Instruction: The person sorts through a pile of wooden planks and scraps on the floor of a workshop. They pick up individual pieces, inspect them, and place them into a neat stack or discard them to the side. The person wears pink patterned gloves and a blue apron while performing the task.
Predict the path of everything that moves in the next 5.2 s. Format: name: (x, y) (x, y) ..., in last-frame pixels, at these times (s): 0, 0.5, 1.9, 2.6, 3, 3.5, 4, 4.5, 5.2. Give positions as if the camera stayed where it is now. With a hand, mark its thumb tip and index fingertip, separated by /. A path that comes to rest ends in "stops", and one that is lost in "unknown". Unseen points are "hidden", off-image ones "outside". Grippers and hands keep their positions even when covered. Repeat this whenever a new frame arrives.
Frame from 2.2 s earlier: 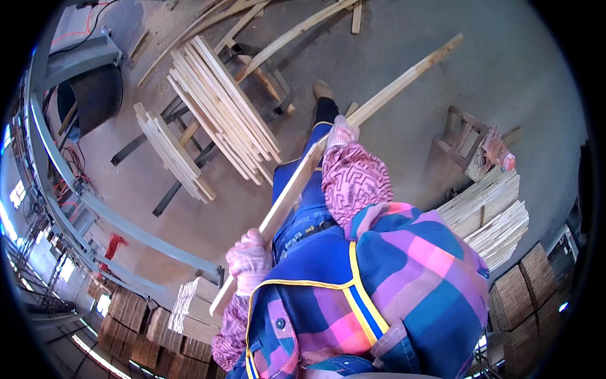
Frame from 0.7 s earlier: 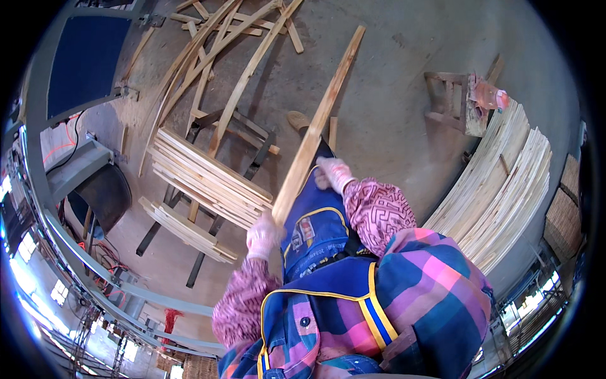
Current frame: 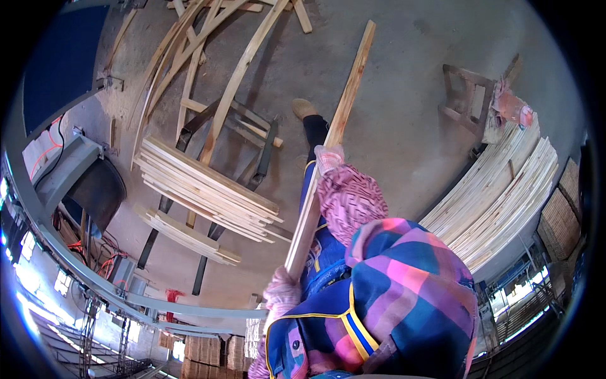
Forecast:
long wooden plank, snapped into a bundle: (324, 161) (312, 246) (281, 201) (330, 223) (301, 218) (254, 225) (259, 256) (240, 253) (216, 256)
short finger-jointed wood piece: hidden hidden hidden (375, 138) (321, 123) (213, 140) (216, 134) (212, 151) (189, 276)
left hand: (290, 278)/(278, 270) (269, 279)/(263, 270) (276, 288)/(300, 263) (295, 289)/(286, 267) (297, 290)/(280, 271) (309, 286)/(293, 275) (303, 302)/(286, 291) (283, 278)/(269, 269) (276, 287)/(255, 281)
right hand: (318, 148)/(320, 150) (359, 166)/(362, 157) (337, 168)/(330, 165) (346, 160)/(350, 164) (301, 160)/(313, 156) (218, 169)/(235, 153) (223, 160)/(235, 145) (214, 169)/(228, 162) (206, 283)/(211, 286)

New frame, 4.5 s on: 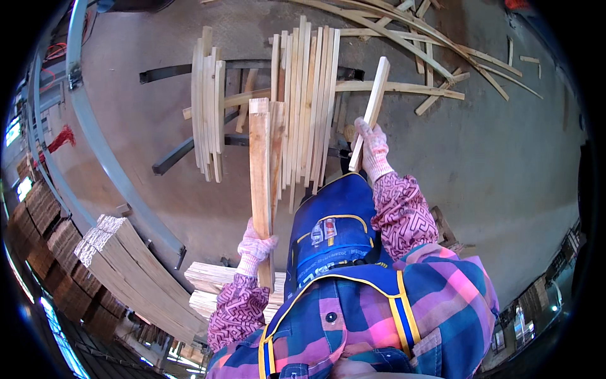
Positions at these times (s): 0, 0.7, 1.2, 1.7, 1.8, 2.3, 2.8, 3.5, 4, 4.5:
long wooden plank, snapped into a bundle: (263, 185) (299, 183) (258, 207) (245, 108) (255, 94) (272, 91) (271, 99) stops
short finger-jointed wood piece: (370, 112) (278, 173) (357, 172) (372, 173) (378, 170) (372, 134) (347, 153) (254, 169) (228, 94) (217, 85)
long pale jointed plank, snapped into a bundle: (365, 86) (365, 86) (365, 86) (365, 86) (365, 86) (365, 86) (365, 86) (365, 86) (365, 86) (378, 87)
left hand: (275, 238)/(257, 218) (297, 246)/(274, 225) (260, 224)/(242, 224) (259, 154)/(240, 145) (267, 141)/(247, 131) (273, 124)/(251, 115) (303, 162)/(290, 143) (259, 166)/(254, 150) (234, 98)/(221, 82) (221, 106)/(202, 87)
right hand: (359, 121)/(361, 126) (298, 198)/(285, 203) (353, 194)/(344, 177) (365, 196)/(365, 186) (370, 193)/(369, 182) (383, 140)/(359, 130) (354, 163)/(334, 153) (325, 194)/(334, 173) (357, 190)/(364, 182) (355, 95)/(361, 94)

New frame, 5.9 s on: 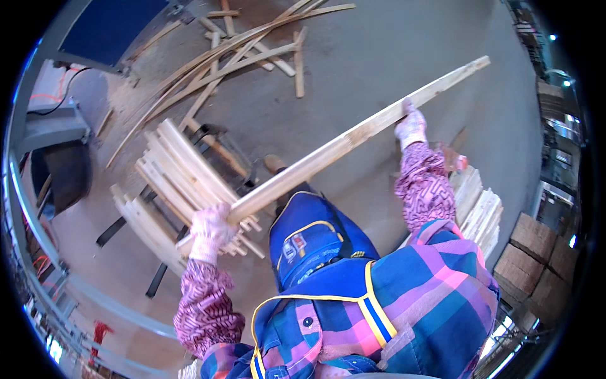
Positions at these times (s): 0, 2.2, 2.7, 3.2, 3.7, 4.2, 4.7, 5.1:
long pale jointed plank, snapped into a bundle: (336, 149) (293, 154) (296, 194) (289, 200) (307, 186) (247, 242) (206, 209) (221, 217)
left hand: (237, 223)/(227, 209) (276, 204)/(268, 201) (267, 289)/(251, 275) (267, 297)/(250, 282) (274, 291)/(258, 273) (259, 292)/(241, 277) (224, 225)/(227, 211) (224, 225)/(233, 219)
right hand: (410, 98)/(407, 101) (279, 211)/(273, 211) (291, 183)/(302, 176) (290, 185)/(298, 188) (311, 150)/(322, 154) (366, 69)/(381, 81) (242, 232)/(244, 203) (231, 227)/(232, 196)

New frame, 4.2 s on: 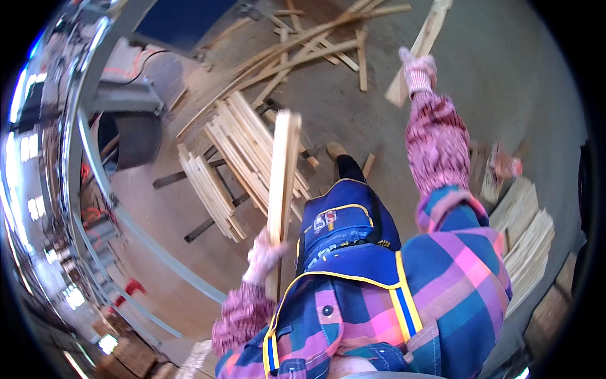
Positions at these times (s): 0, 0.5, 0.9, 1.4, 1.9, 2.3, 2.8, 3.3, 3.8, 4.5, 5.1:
long pale jointed plank, snapped into a bundle: (282, 180) (251, 145) (261, 157) (271, 173) (278, 171) (279, 165) (281, 163) (274, 175) (255, 224) (215, 173) (221, 165)
left hand: (288, 247)/(276, 233) (266, 161)/(271, 153) (264, 158)/(273, 156) (268, 159)/(278, 155) (272, 149)/(279, 141) (266, 131)/(277, 129) (269, 134)/(280, 132) (263, 147)/(272, 141) (268, 209)/(250, 191) (240, 192)/(227, 200) (237, 173)/(232, 183)
right hand: (400, 51)/(417, 63) (281, 172)/(287, 149) (270, 161)/(277, 140) (278, 187)/(287, 169) (272, 174)/(277, 166) (263, 167)/(264, 162) (283, 175)/(270, 164) (263, 179)/(263, 176) (335, 252)/(299, 196) (289, 163)/(298, 147) (293, 161)/(296, 145)

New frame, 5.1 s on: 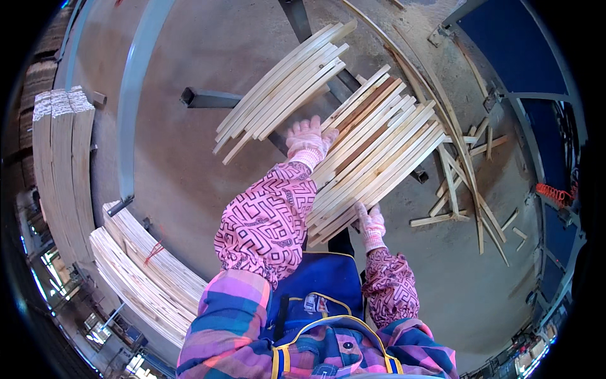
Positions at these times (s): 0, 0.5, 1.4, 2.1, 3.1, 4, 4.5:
long pale jointed plank, snapped into a bundle: (346, 107) (328, 121) (328, 121) hidden hidden hidden hidden
wide pale plank with splintered end: (456, 266) (456, 266) (456, 266) (478, 142) (463, 179) (449, 191) (456, 197)
left hand: (334, 133)/(313, 117) (333, 247)/(332, 221) (457, 207)/(450, 196) (444, 146)/(438, 136) (446, 153)/(436, 146) (434, 166)/(434, 159) (425, 169)/(424, 159)
right hand: (359, 205)/(375, 199) (382, 281)/(389, 277) (449, 201)/(451, 197) (456, 173)/(456, 167) (460, 226)/(460, 223) (447, 225)/(449, 229) (461, 201)/(456, 205)

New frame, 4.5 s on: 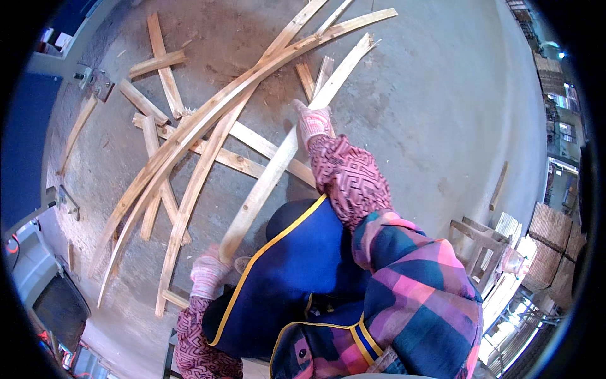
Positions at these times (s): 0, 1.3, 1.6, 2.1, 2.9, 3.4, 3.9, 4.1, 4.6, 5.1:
wide pale plank with splintered end: (282, 156) (227, 232) (214, 244) (210, 258) (218, 254) (204, 184) (238, 212) (249, 219) (238, 211) (216, 207)
long thin wooden slat with cracked tip: (218, 109) (218, 109) (182, 144) (238, 154) (251, 145) (281, 141) (317, 137) (323, 133) (306, 131) (278, 159)
short splintered wood piece: (348, 66) (375, 51) stops
left hand: (232, 260)/(218, 254) (227, 249)/(221, 240) (223, 250)/(213, 240) (212, 252)/(208, 246) (211, 260)/(205, 252) (189, 266)/(171, 245) (211, 282)/(203, 261) (215, 285)/(208, 258) (209, 277)/(197, 266) (197, 279)/(184, 270)
right hand: (297, 105)/(309, 110) (315, 40)/(322, 28) (178, 158)/(173, 142) (323, 44)/(324, 34) (242, 163)/(235, 147) (255, 152)/(248, 150) (345, 97)/(343, 101) (335, 87)/(329, 90) (314, 88)/(328, 95) (294, 96)/(302, 101)

